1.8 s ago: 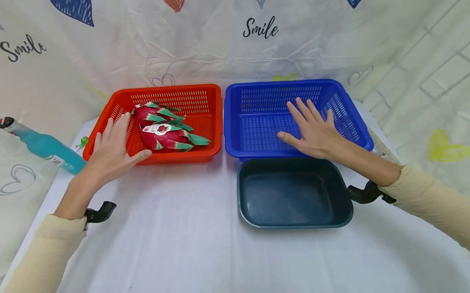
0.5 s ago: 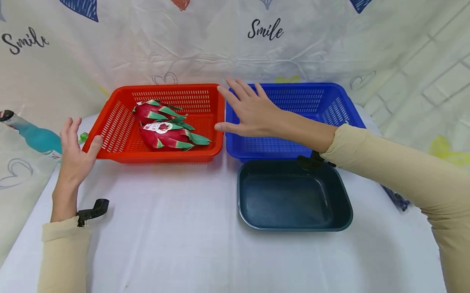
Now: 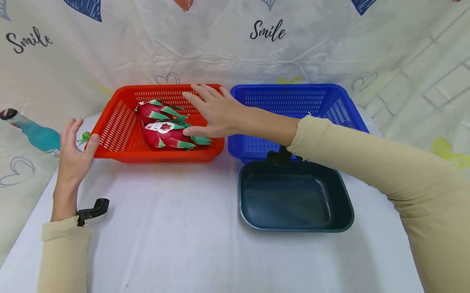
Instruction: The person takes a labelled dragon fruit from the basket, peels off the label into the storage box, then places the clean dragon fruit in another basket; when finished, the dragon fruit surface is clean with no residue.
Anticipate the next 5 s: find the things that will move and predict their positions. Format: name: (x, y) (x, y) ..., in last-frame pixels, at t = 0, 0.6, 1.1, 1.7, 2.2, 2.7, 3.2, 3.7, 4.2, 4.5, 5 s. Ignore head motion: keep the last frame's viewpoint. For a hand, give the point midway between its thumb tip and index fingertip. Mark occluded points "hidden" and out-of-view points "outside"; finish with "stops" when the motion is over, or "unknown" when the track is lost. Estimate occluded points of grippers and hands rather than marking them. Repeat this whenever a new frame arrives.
left hand: (93, 127) (100, 128) (106, 134) stops
right hand: (189, 112) (169, 114) (151, 103) (153, 93) (159, 107) (165, 122) (163, 124) (165, 127) (164, 131) stops

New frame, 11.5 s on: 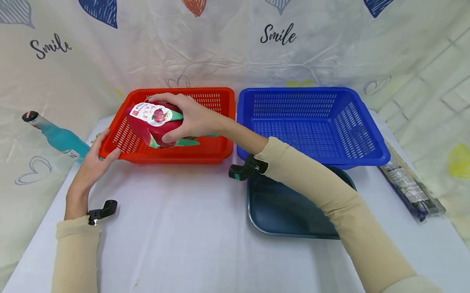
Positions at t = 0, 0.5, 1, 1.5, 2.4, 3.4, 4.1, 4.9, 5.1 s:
red dragon fruit with green scales: (158, 125) (168, 151) (168, 166) (165, 173) (168, 187) (180, 201) (190, 199) stops
white printed fruit label: (151, 114) (162, 141) (162, 157) (159, 167) (161, 182) (171, 194) (184, 190) stops
right hand: (160, 118) (173, 144) (173, 160) (170, 170) (172, 184) (182, 199) (192, 194) stops

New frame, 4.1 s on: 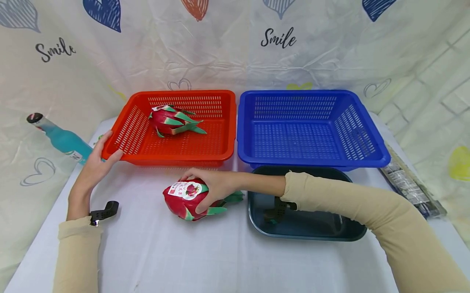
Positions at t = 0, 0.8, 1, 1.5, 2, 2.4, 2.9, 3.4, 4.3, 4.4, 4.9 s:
white printed fruit label: (186, 190) (187, 191) (187, 192) (188, 192) (188, 192) (188, 192) (190, 190) stops
left hand: (120, 140) (119, 140) (119, 137) (173, 182) (190, 193) (193, 193) (195, 193) (201, 196) (201, 200) stops
right hand: (194, 195) (197, 196) (197, 197) (200, 197) (203, 200) (204, 199) (208, 197) (211, 201) (203, 198) (200, 198) (191, 196)

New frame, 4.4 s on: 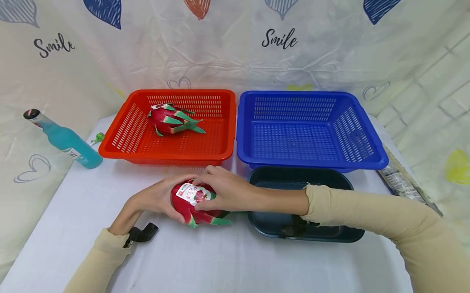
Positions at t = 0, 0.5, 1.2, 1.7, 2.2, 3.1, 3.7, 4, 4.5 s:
right hand: (199, 198) (191, 195) (188, 195) (189, 194) (190, 190) stops

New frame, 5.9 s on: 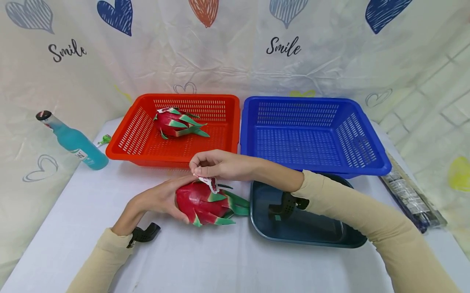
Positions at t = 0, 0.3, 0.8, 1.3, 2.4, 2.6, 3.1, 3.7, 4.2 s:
white printed fruit label: (209, 184) (215, 185) (250, 191) (272, 201) (273, 206) stops
right hand: (200, 177) (209, 180) (244, 186) (264, 196) (269, 204) stops

